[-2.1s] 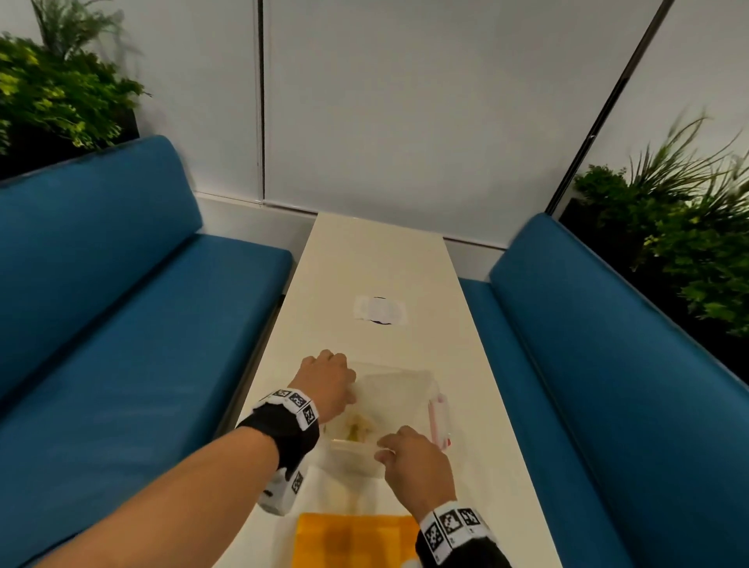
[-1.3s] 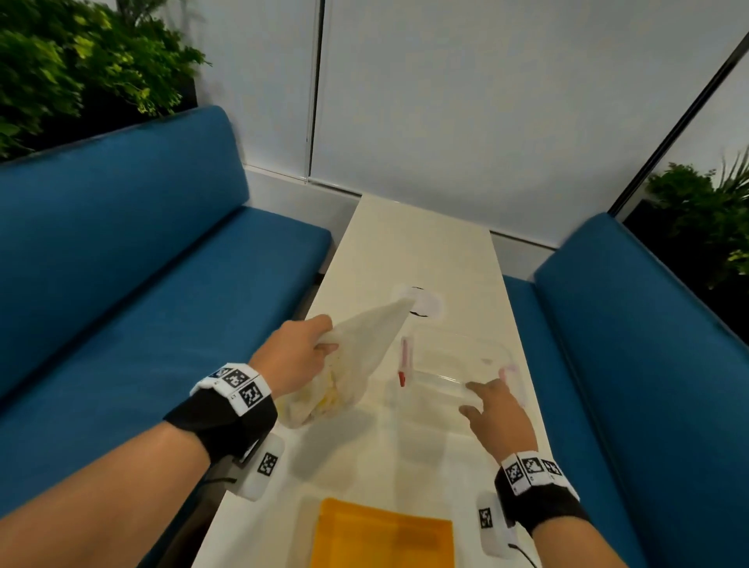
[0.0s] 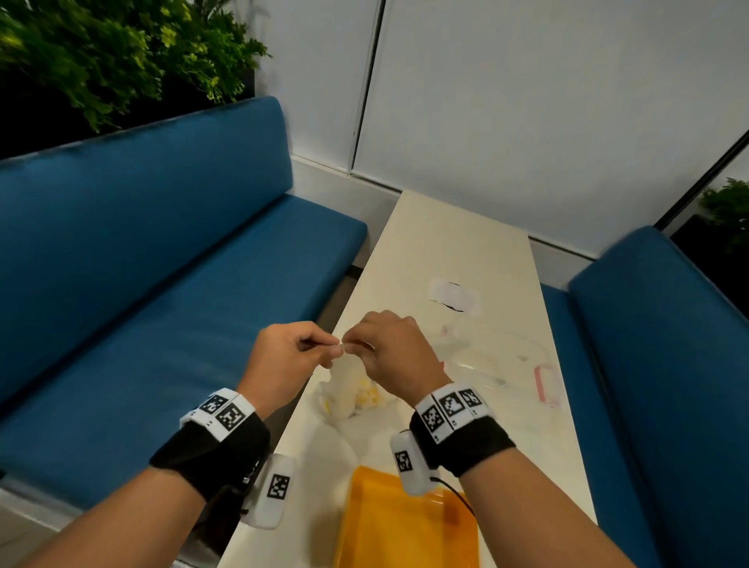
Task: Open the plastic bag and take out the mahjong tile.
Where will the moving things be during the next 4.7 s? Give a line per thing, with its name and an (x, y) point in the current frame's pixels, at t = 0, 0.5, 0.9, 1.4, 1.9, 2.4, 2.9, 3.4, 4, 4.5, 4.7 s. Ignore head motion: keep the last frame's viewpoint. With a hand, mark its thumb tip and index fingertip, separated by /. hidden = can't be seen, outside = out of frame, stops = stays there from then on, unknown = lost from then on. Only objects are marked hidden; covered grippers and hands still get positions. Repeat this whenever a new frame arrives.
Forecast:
translucent plastic bag: (355, 392) (366, 374) (365, 372) (383, 294) (370, 380) (358, 397) (352, 396) (361, 385) (363, 382) (359, 375) (358, 374)
left hand: (338, 351)/(337, 348) (313, 331)/(310, 331) (339, 332)/(331, 325) (349, 221)/(353, 226) (313, 381)/(330, 376) (319, 381)/(330, 380) (335, 353)/(329, 363) (351, 389)/(355, 356) (363, 398)/(366, 377) (371, 389)/(362, 396) (376, 389)/(366, 389)
right hand: (347, 340)/(344, 341) (463, 355)/(462, 355) (414, 351)/(425, 342) (456, 259)/(449, 266) (419, 418)/(415, 421) (412, 413)/(414, 400) (390, 387)/(391, 401) (402, 364)/(397, 374) (405, 368)/(399, 376) (395, 369)/(391, 377) (398, 366)/(392, 375)

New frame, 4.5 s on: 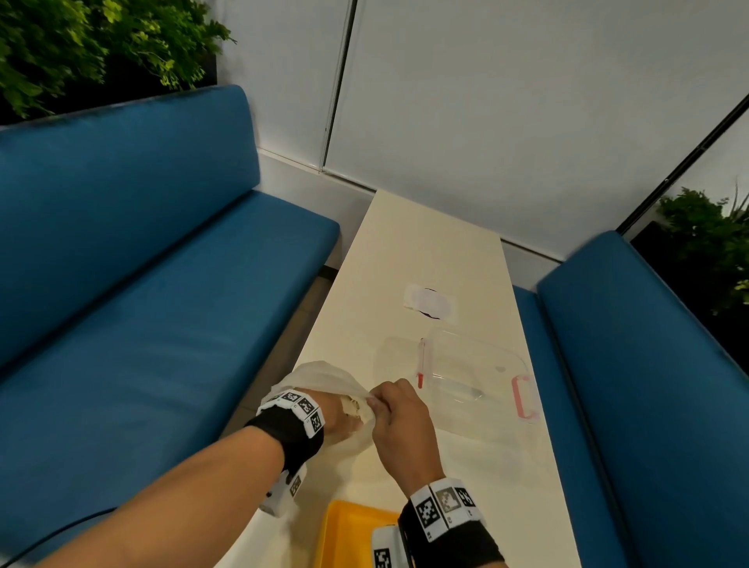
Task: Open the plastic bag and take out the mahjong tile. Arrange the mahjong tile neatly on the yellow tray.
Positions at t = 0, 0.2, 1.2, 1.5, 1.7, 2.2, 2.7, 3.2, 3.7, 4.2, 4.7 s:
translucent plastic bag: (334, 401) (333, 397) (331, 390) (329, 391) (337, 388) (354, 407) (304, 422) stops
bunch of yellow and white packets: hidden hidden hidden hidden (343, 395) (348, 388) (353, 389) (374, 378) (380, 364) (362, 377) (349, 404)
left hand: (346, 413)/(338, 423) (352, 411)/(340, 410) (327, 401)/(330, 385) (331, 407)/(328, 378) (335, 391)/(336, 385) (352, 377)/(360, 374) (377, 363)/(378, 359) (394, 350)/(392, 351) (387, 343)/(394, 346) (363, 355)/(383, 366) (358, 377)/(378, 386)
right hand: (374, 394)/(369, 403) (377, 391)/(371, 401) (377, 387)/(371, 394) (376, 384)/(370, 393) (386, 375)/(380, 381) (394, 367)/(390, 372) (372, 400)/(387, 354) (357, 424)/(409, 347) (371, 388)/(401, 348) (354, 397)/(374, 358) (364, 396)/(368, 370)

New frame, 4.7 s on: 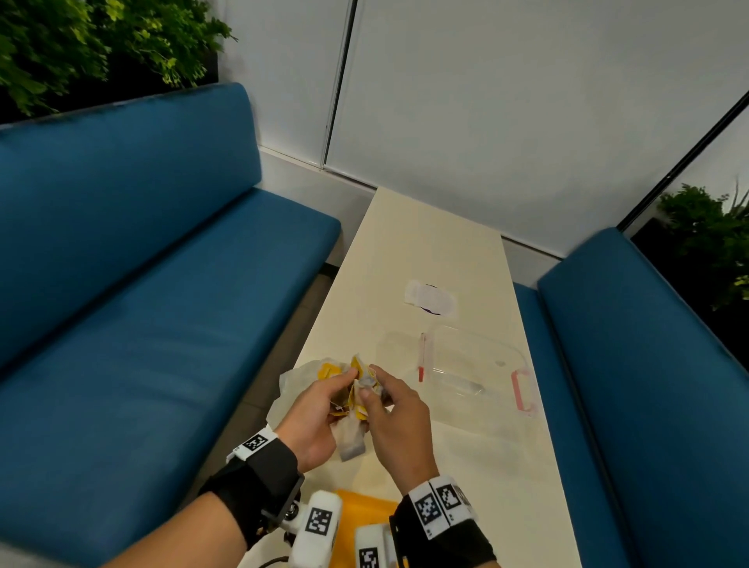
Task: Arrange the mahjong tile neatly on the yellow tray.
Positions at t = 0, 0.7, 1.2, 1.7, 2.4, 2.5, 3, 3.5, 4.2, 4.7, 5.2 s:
bunch of yellow and white packets: (351, 396) (344, 423) (337, 431) (316, 444) (283, 491) (279, 506) (275, 525) (295, 522) (298, 528) stops
small yellow and white packet: hidden hidden (368, 401) (383, 415) (362, 526) (364, 534) (349, 538) (338, 521) stops
left hand: (360, 369)/(379, 378) (371, 412)/(374, 407) (367, 421)/(374, 411) (345, 437)/(343, 418) (311, 495)/(318, 473) (307, 514)/(315, 490) (315, 536)/(310, 512) (331, 535)/(331, 513) (328, 541)/(326, 518) (329, 540)/(322, 520) (328, 542)/(320, 519)
right hand: (365, 387)/(370, 362) (366, 379)/(372, 373) (373, 394)/(374, 394) (387, 408)/(392, 408) (380, 521)/(373, 526) (378, 523)/(371, 529) (365, 517)/(352, 519) (351, 504)/(349, 506) (339, 493)/(344, 494) (339, 457)/(335, 447) (347, 452)/(352, 456)

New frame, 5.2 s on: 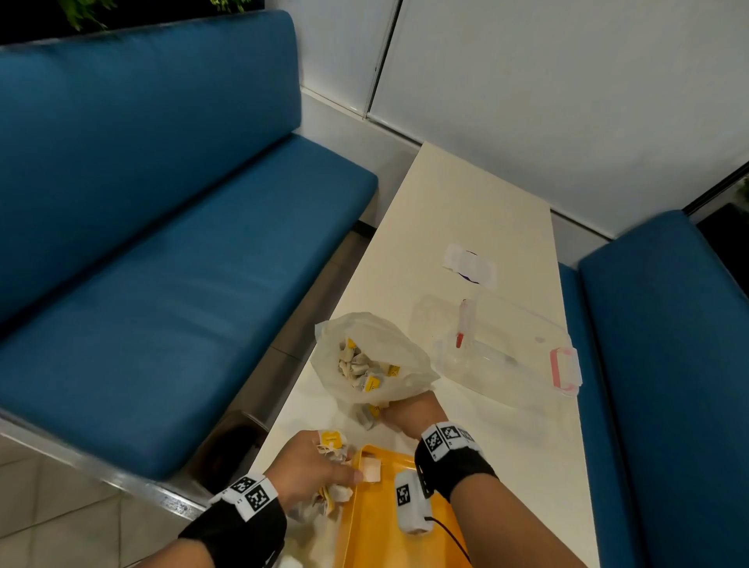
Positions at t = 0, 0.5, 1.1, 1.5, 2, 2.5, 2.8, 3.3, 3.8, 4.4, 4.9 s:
small yellow and white packet: (370, 413) (374, 411) (406, 414) (403, 472) (383, 510) (372, 482) (368, 470) hidden hidden (366, 467) (366, 467)
small yellow and white packet: hidden hidden hidden hidden hidden hidden hidden hidden hidden (346, 425) (388, 454)
right hand: (380, 405)/(385, 410) (368, 419)/(382, 394) (415, 417)/(415, 418) (418, 469)/(412, 467) (387, 496)/(373, 496) (380, 481)/(368, 466) (375, 469)/(372, 466) (371, 452)/(377, 468) (361, 445)/(365, 448) (351, 425)/(354, 426) (396, 455)/(397, 460)

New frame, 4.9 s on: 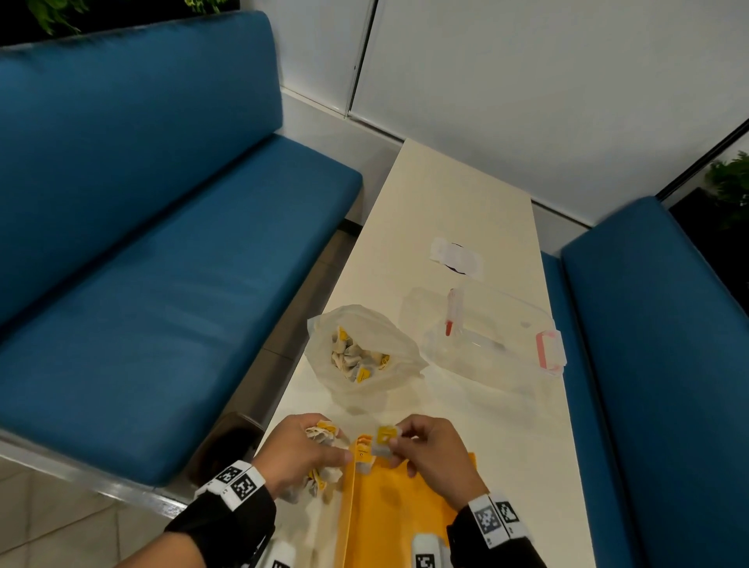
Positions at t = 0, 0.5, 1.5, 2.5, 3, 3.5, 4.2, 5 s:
bunch of yellow and white packets: (321, 454) (329, 463) (327, 455) (322, 454) (305, 444) (305, 448) (318, 474) (317, 449)
small yellow and white packet: (385, 439) (364, 478) (365, 469) (363, 468) (363, 468) (363, 468) (363, 468) hidden
small yellow and white packet: hidden hidden hidden (363, 403) (383, 452) (363, 500) (360, 483) hidden
left hand: (351, 460)/(344, 440) (359, 472)/(347, 453) (354, 465)/(349, 436) (354, 459)/(351, 418) (342, 435)/(337, 411) (334, 431)/(335, 413) (349, 470)/(350, 449) (346, 434)/(354, 413)
right hand: (393, 441)/(394, 444) (367, 486)/(366, 488) (380, 457)/(379, 462) (373, 402)/(373, 401) (395, 447)/(396, 448) (371, 496)/(374, 491) (368, 473)/(368, 476) (348, 475)/(338, 430)

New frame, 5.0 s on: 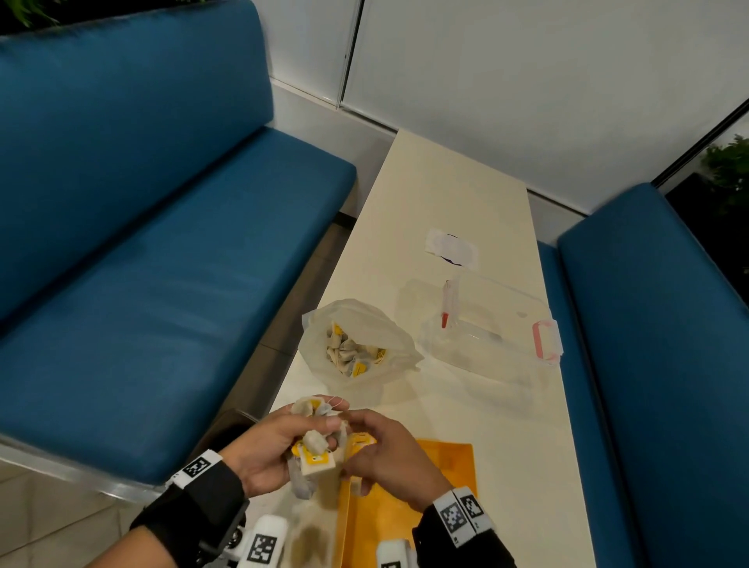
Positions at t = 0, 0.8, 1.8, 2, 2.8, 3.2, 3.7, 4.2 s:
bunch of yellow and white packets: (312, 445) (311, 441) (314, 453) (315, 454) (316, 451) (324, 446) (325, 447) (330, 446)
small yellow and white packet: hidden (348, 488) (374, 432) (385, 426) (364, 419) (359, 420) (362, 419) (366, 416)
left hand: (341, 430)/(349, 408) (334, 414)/(340, 402) (338, 430)/(348, 424) (338, 431)/(349, 426) (343, 441)/(353, 423) (352, 425)/(359, 424) (358, 427)/(364, 423) (359, 423)/(364, 419)
right hand: (345, 470)/(334, 426) (354, 466)/(353, 471) (394, 426)/(383, 424) (400, 412)/(390, 410) (377, 414)/(375, 411) (360, 419)/(364, 412) (370, 417)/(368, 412) (374, 419)/(373, 418)

